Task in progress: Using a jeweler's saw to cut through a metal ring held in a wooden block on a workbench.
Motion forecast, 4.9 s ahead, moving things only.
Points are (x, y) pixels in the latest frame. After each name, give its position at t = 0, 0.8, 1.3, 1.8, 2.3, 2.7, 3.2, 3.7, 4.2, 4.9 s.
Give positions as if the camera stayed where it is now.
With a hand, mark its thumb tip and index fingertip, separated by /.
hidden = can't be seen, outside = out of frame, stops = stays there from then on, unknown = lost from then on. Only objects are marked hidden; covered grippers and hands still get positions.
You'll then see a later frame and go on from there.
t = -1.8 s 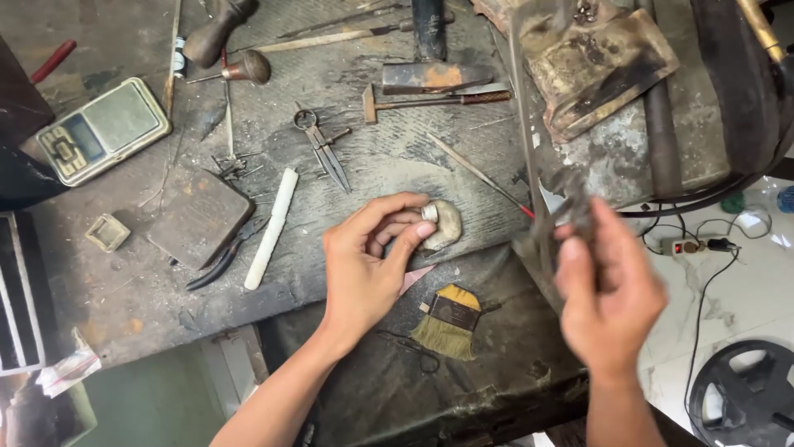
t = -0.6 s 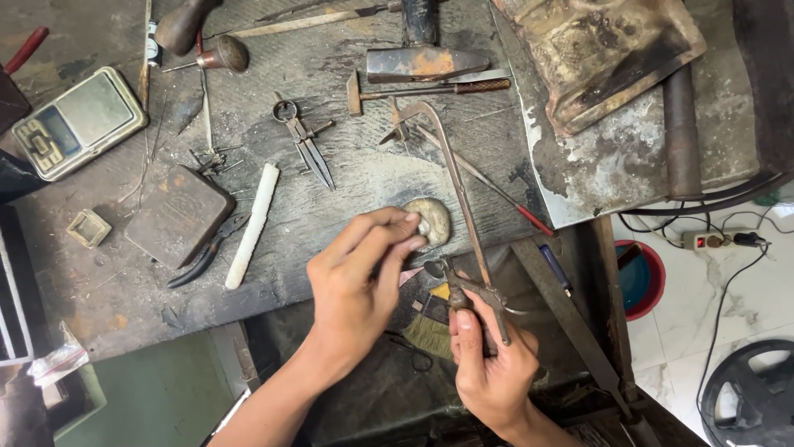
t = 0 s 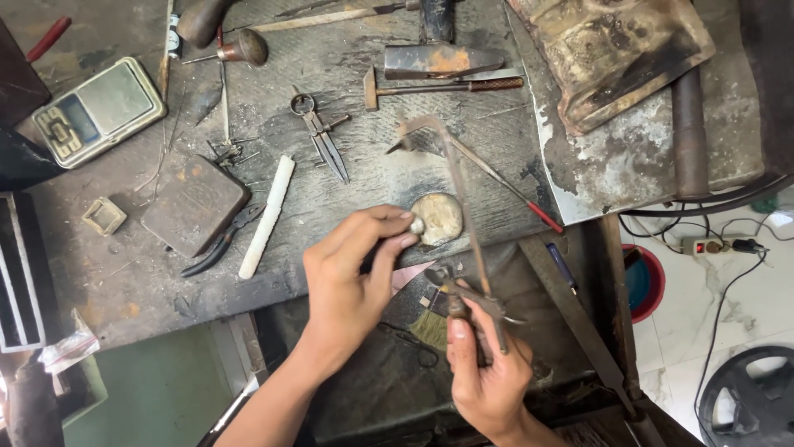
jeweler's saw: (468, 223) (476, 210) (482, 222) (489, 240) (497, 256) (490, 236) (491, 237) (500, 255) (494, 239) (497, 247)
small silver ring: (417, 226) (441, 215) stops
left hand: (407, 232)/(409, 231) (430, 223)/(434, 220) (431, 225)/(434, 217) (429, 223)/(434, 220) (431, 222)/(433, 219) stops
right hand: (460, 324)/(457, 298) (469, 306)/(467, 286) (477, 322)/(475, 297) (487, 342)/(483, 313) (492, 351)/(489, 325) (485, 337)/(482, 310) (484, 342)/(480, 313) (492, 354)/(491, 325) (485, 341)/(483, 313) (490, 350)/(488, 321)

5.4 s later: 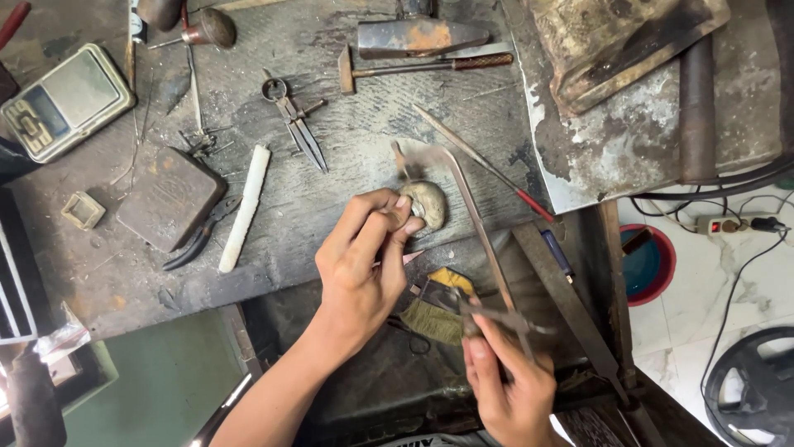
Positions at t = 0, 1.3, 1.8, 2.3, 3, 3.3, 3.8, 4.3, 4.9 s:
jeweler's saw: (484, 243) (484, 250) (480, 237) (488, 256) (487, 259) (482, 246) (484, 263) (475, 240) (481, 260)
right hand: (476, 350)/(475, 319) (469, 349)/(468, 318) (463, 341)/(463, 312) (469, 355)/(470, 327) (467, 358)/(469, 330) (466, 346)/(464, 317) (468, 360)/(468, 330) (463, 339)/(462, 312) (462, 352)/(463, 327)

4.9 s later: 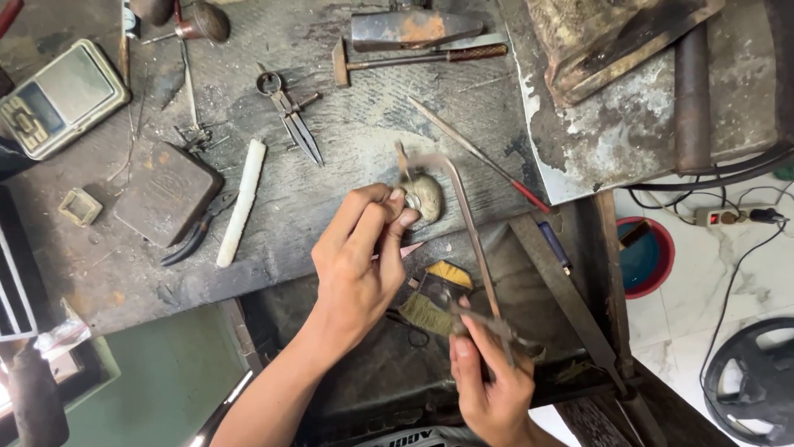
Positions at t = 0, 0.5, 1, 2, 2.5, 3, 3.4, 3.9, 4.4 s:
jeweler's saw: (478, 252) (470, 233) (477, 255) (587, 219) (568, 210) (569, 206) (543, 227) (505, 241) (468, 242)
small silver ring: (412, 201) (411, 201) (411, 201) (405, 203) (394, 209) (361, 205) stops
white wax stick: (242, 202) (242, 202) (242, 202) (242, 202) (242, 202) (242, 202) (249, 187) (408, 263) (342, 216)
left hand: (403, 206)/(396, 225) (402, 207)/(395, 226) (403, 207)/(396, 226) (397, 209)/(396, 202) (384, 220)/(371, 196) (346, 216)/(324, 174) (243, 198)/(233, 178) (403, 268)/(413, 249) (332, 226)/(336, 201)
right hand: (460, 344)/(461, 319) (452, 332)/(452, 306) (457, 345)/(459, 323) (497, 314)/(510, 286) (493, 307)/(502, 284) (491, 306)/(503, 283) (474, 319)/(476, 294) (464, 325)/(473, 296) (455, 325)/(460, 305)

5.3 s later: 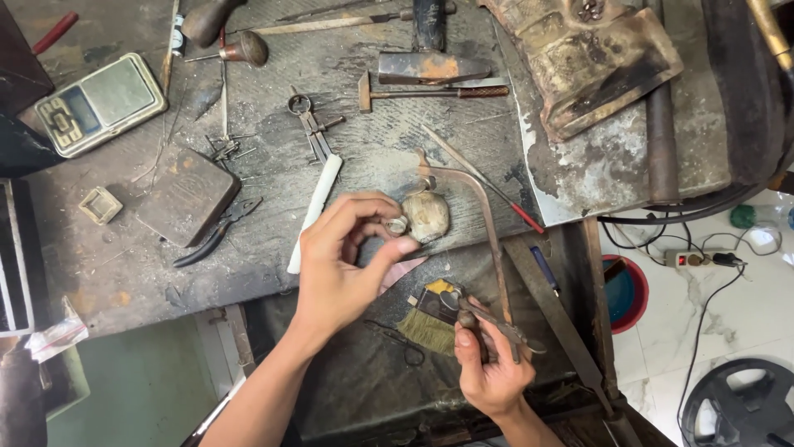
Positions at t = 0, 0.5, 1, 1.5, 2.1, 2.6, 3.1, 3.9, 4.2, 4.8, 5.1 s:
jeweler's saw: (496, 255) (504, 235) (479, 214) (469, 213) (464, 215) (480, 248) (475, 240) (479, 252) (479, 242) (473, 248) (472, 247)
small silver ring: (396, 226) (421, 223) (427, 220) stops
left hand: (418, 241)/(400, 216) (434, 232)/(424, 224) (418, 228)/(416, 229) (419, 227)/(416, 226) (419, 228)/(417, 224) (420, 230)/(414, 228) stops
right hand: (463, 335)/(474, 316) (460, 335)/(473, 294) (463, 322)/(468, 292) (457, 317)/(462, 292) (457, 316)/(458, 291) (467, 340)/(470, 318) (477, 336)/(478, 311) (486, 347)/(487, 323) (482, 343)/(484, 318) stops

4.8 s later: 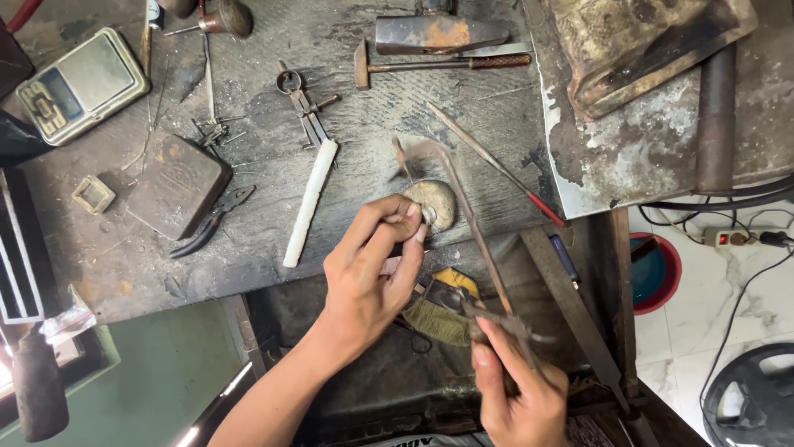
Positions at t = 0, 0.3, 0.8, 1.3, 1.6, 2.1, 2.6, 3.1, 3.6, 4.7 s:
jeweler's saw: (481, 245) (480, 243) (482, 247) (485, 254) (486, 244) (487, 244) (483, 249) (487, 257) stops

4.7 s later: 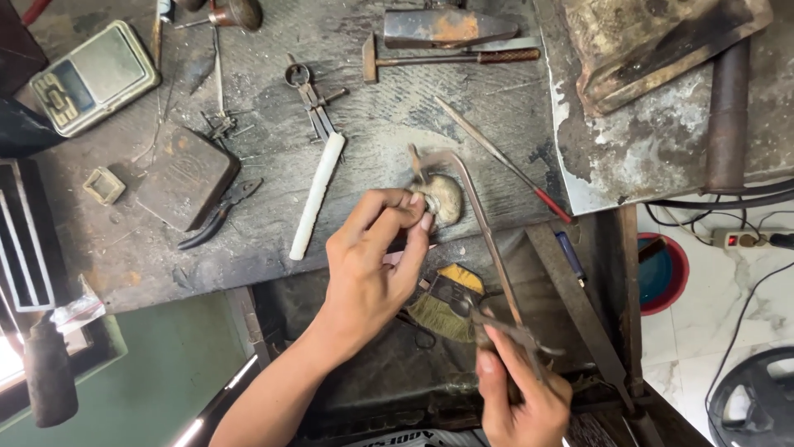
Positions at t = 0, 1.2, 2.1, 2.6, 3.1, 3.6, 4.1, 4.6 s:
jeweler's saw: (495, 255) (489, 242) (492, 257) (495, 252) (494, 243) (493, 264) (482, 228) (488, 264)
right hand: (487, 356)/(492, 328) (480, 352)/(483, 320) (477, 358)/(483, 330) (476, 354)/(481, 326) (478, 349)/(481, 319) (479, 360)/(482, 335) (463, 332)/(468, 307) (457, 348)/(466, 325)

